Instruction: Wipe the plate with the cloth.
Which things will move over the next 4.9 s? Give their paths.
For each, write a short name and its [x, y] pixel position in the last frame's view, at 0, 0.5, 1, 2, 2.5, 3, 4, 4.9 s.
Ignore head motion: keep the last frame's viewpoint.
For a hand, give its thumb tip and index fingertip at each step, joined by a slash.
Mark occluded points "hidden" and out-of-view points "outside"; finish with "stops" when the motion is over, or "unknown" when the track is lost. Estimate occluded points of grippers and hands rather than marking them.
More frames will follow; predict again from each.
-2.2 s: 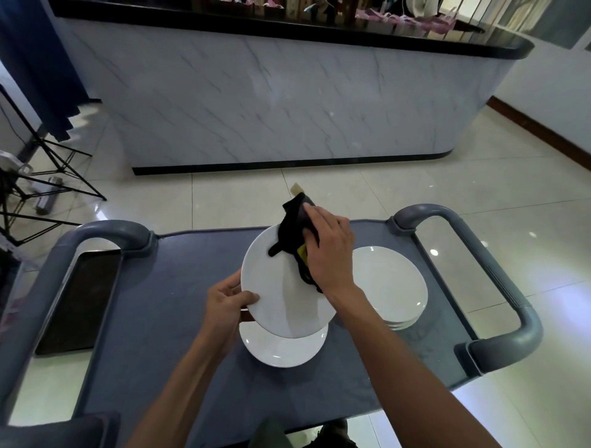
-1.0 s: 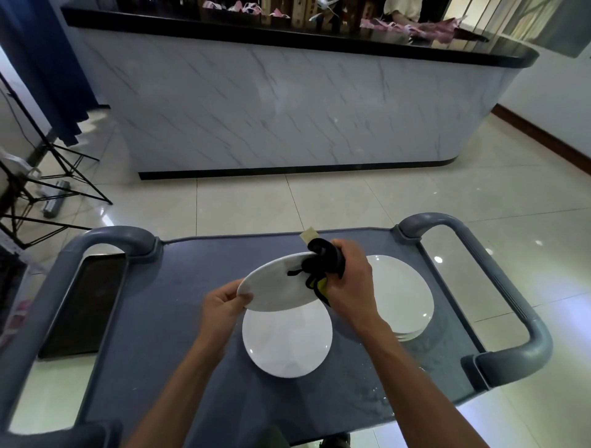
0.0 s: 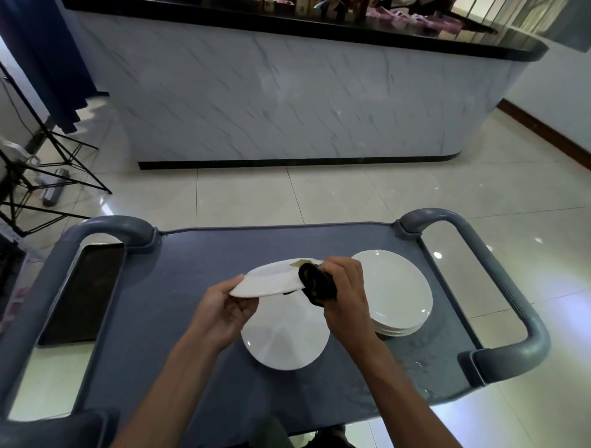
black and yellow cloth: [316, 282] [322, 282] [286, 264] [272, 255] [296, 227] [313, 247] [308, 254] [267, 267]
white round plate: [277, 278] [257, 259] [266, 265] [286, 288] [277, 264] [263, 241] [260, 250] [282, 285]
left hand: [247, 278]/[255, 278] [234, 274]/[239, 265] [249, 281]/[254, 273] [271, 289]/[277, 277] [256, 282]/[259, 268] [237, 263]/[243, 248] [232, 268]/[240, 257] [260, 289]/[267, 279]
right hand: [326, 286]/[321, 269] [336, 280]/[333, 246] [286, 264]/[298, 241] [292, 253]/[280, 229] [310, 223]/[309, 198] [324, 244]/[322, 218] [322, 252]/[318, 228] [282, 262]/[264, 250]

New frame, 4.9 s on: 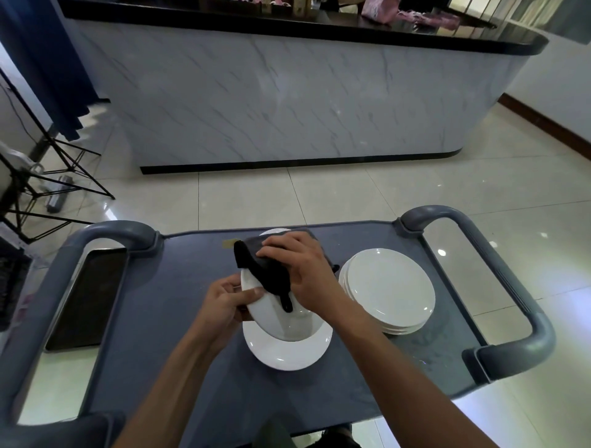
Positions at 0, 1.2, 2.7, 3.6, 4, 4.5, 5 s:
black and yellow cloth: [268, 268] [304, 279] [484, 302] [478, 304] [456, 295] [352, 292] [286, 314]
white round plate: [283, 285] [266, 259] [390, 268] [394, 283] stops
left hand: [261, 290]/[268, 280] [245, 277]/[250, 263] [395, 297]/[406, 291] [402, 326]/[408, 308] [404, 318]/[402, 322] [273, 319]/[270, 310] [252, 328]/[249, 321]
right hand: [282, 263]/[264, 251] [308, 277]/[310, 249] [486, 298]/[500, 275] [481, 304]/[486, 282] [458, 294]/[461, 271] [357, 288]/[353, 265] [291, 308]/[280, 292]

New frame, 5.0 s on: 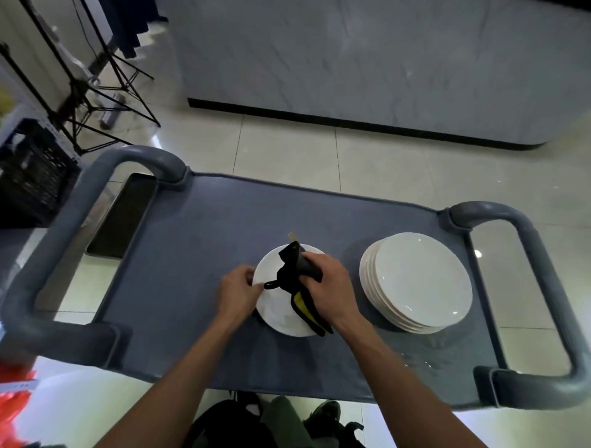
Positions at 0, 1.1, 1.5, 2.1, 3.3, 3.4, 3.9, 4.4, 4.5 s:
black and yellow cloth: [297, 282] [291, 277] [285, 266] [320, 213] [320, 231] [325, 222] [287, 230] [294, 225] [299, 213]
white round plate: [292, 291] [300, 288] [305, 278] [302, 246] [296, 226] [299, 232] [306, 241] [317, 253] [319, 254]
left hand: [262, 286]/[260, 278] [265, 282]/[269, 265] [268, 282]/[288, 255] [264, 256]/[278, 225] [260, 242]/[268, 211] [264, 246]/[274, 215] [269, 249]/[282, 220] [279, 259]/[294, 225] [281, 260]/[295, 226]
right hand: [304, 278]/[297, 259] [297, 284]/[306, 260] [299, 271]/[295, 249] [337, 216]/[336, 193] [338, 237]/[332, 214] [342, 223]/[335, 202] [298, 234]/[283, 215] [311, 226]/[303, 203] [316, 212]/[309, 189]

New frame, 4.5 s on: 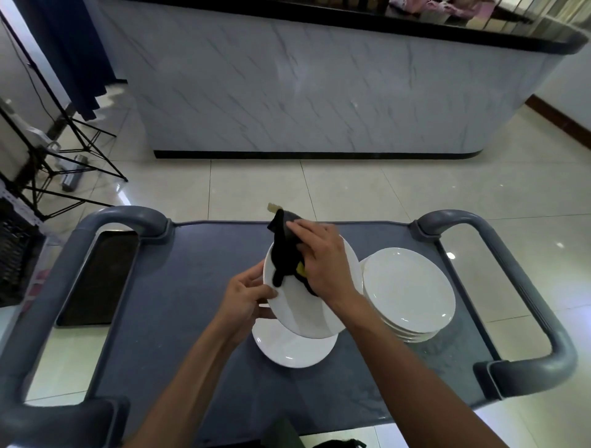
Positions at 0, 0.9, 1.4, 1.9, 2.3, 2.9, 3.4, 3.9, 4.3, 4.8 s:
black and yellow cloth: [287, 248] [317, 264] [319, 276] [336, 259] [355, 263] [381, 245] [381, 267] [373, 290] [373, 292] [334, 293]
white round plate: [312, 283] [275, 247] [278, 248] [292, 277] [309, 274] [332, 256] [334, 273] [333, 279] [314, 268] [318, 265]
left hand: [278, 295]/[286, 260] [247, 281]/[247, 247] [247, 284]/[250, 256] [254, 300]/[262, 264] [271, 290]/[281, 255] [265, 276]/[268, 271] [309, 272]/[313, 281] [298, 291]/[305, 285] [290, 286]/[290, 273] [304, 283]/[297, 264]
right hand: [303, 244]/[293, 223] [321, 252]/[334, 230] [326, 261]/[341, 242] [336, 248]/[333, 219] [352, 250]/[354, 221] [383, 252]/[391, 230] [385, 269]/[389, 256] [377, 296]/[376, 274] [386, 291]/[372, 260] [343, 290]/[336, 264]

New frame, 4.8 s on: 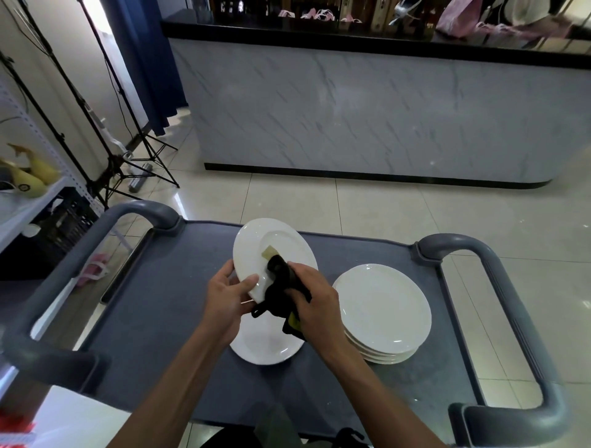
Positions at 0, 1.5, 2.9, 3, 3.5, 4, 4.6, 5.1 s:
black and yellow cloth: [282, 291] [278, 241] [322, 276] [347, 282] [443, 323] [473, 347] [470, 362] [462, 364]
white round plate: [274, 264] [242, 249] [282, 248] [299, 247] [367, 254] [379, 283] [379, 303] [379, 303]
left hand: [257, 278]/[255, 260] [202, 260]/[208, 244] [251, 257]/[254, 242] [271, 256]/[273, 238] [346, 272]/[357, 267] [364, 314]/[384, 302] [385, 349]/[399, 328] [371, 351]/[394, 330]
right hand: [293, 290]/[286, 264] [282, 212]/[274, 199] [333, 259]/[330, 234] [359, 261]/[358, 239] [454, 302]/[466, 276] [479, 325]/[495, 300] [481, 346]/[489, 320] [469, 346]/[475, 320]

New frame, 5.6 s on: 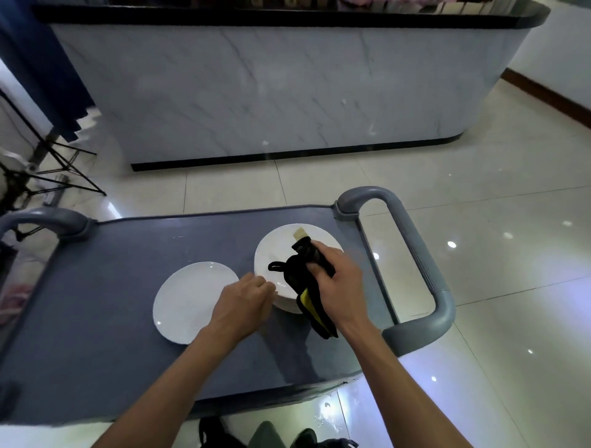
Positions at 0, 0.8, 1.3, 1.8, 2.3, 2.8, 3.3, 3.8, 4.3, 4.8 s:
black and yellow cloth: [307, 283] [167, 296] [176, 298] [178, 295] [162, 268] [178, 236] [169, 260] [164, 271] [175, 229] [163, 267]
white round plate: [196, 302] [196, 302] [195, 301] [196, 297] [186, 285] [163, 266] [149, 244] [153, 240] [159, 253] [161, 258]
left hand: [270, 296]/[265, 300] [144, 315]/[147, 308] [160, 313]/[161, 311] [165, 315]/[171, 298] [156, 310]/[164, 294] [135, 293]/[142, 273] [125, 275]/[130, 256] [124, 272]/[132, 253] [132, 281]/[137, 257] [131, 284]/[139, 259]
right hand: [312, 264]/[306, 243] [170, 281]/[160, 275] [178, 307]/[187, 279] [186, 300]/[188, 272] [174, 269]/[171, 247] [189, 233]/[186, 213] [186, 265]/[177, 242] [183, 272]/[171, 251] [193, 227]/[182, 210] [184, 265]/[161, 255]

